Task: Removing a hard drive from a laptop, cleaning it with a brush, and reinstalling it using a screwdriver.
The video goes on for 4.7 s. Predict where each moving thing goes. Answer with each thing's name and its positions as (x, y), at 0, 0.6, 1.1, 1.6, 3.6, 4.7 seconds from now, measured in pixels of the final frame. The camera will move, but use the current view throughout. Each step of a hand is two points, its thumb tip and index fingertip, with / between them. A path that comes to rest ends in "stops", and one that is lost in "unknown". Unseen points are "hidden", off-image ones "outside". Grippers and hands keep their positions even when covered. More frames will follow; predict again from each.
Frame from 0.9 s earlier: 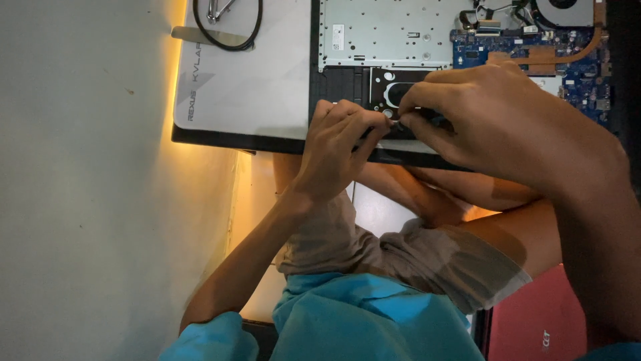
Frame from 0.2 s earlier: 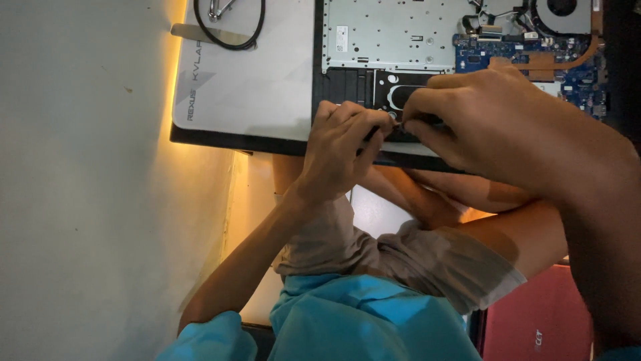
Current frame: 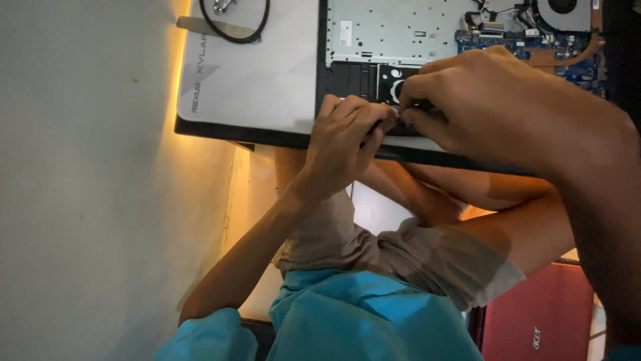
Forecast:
blue and black screwdriver: (426, 107) (432, 103) (423, 100) (442, 86) hidden (477, 109)
left hand: (383, 127)/(393, 115) (384, 118)/(385, 104) (390, 119)/(401, 99) (427, 126)/(426, 104) (384, 196)/(373, 181) (375, 202)/(371, 194)
right hand: (420, 118)/(437, 120) (425, 108)/(431, 105) (437, 117)/(427, 88) (427, 94)/(446, 85) (502, 115)/(512, 117) (465, 110)/(460, 94)

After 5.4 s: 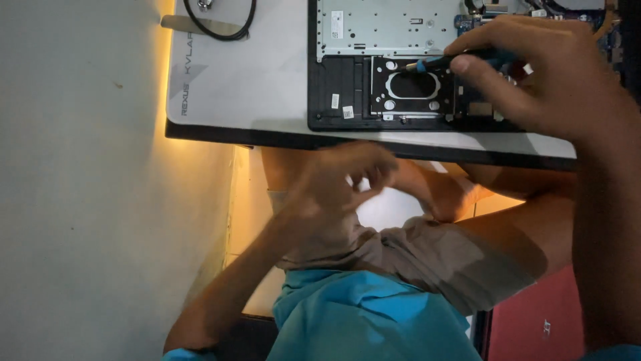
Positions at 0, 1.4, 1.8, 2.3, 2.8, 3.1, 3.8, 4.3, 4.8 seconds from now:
blue and black screwdriver: (459, 61) (449, 20) (448, 35) (447, 41) (447, 56) (448, 61) (442, 63) hidden hidden
left hand: (385, 186)/(396, 163) (374, 48)/(369, 40) (376, 49)/(369, 42) (395, 81)/(389, 70) (396, 88)/(391, 78) (395, 86)/(392, 74) (391, 87)/(386, 83) (390, 82)/(390, 77) (388, 88)/(389, 82)
right hand: (465, 67)/(462, 48) (442, 32)/(441, 7) (442, 41)/(440, 24) (438, 46)/(439, 29) (434, 66)/(434, 51) (432, 66)/(433, 51) (431, 65)/(430, 55) (421, 78)/(428, 72) (421, 76)/(431, 73)

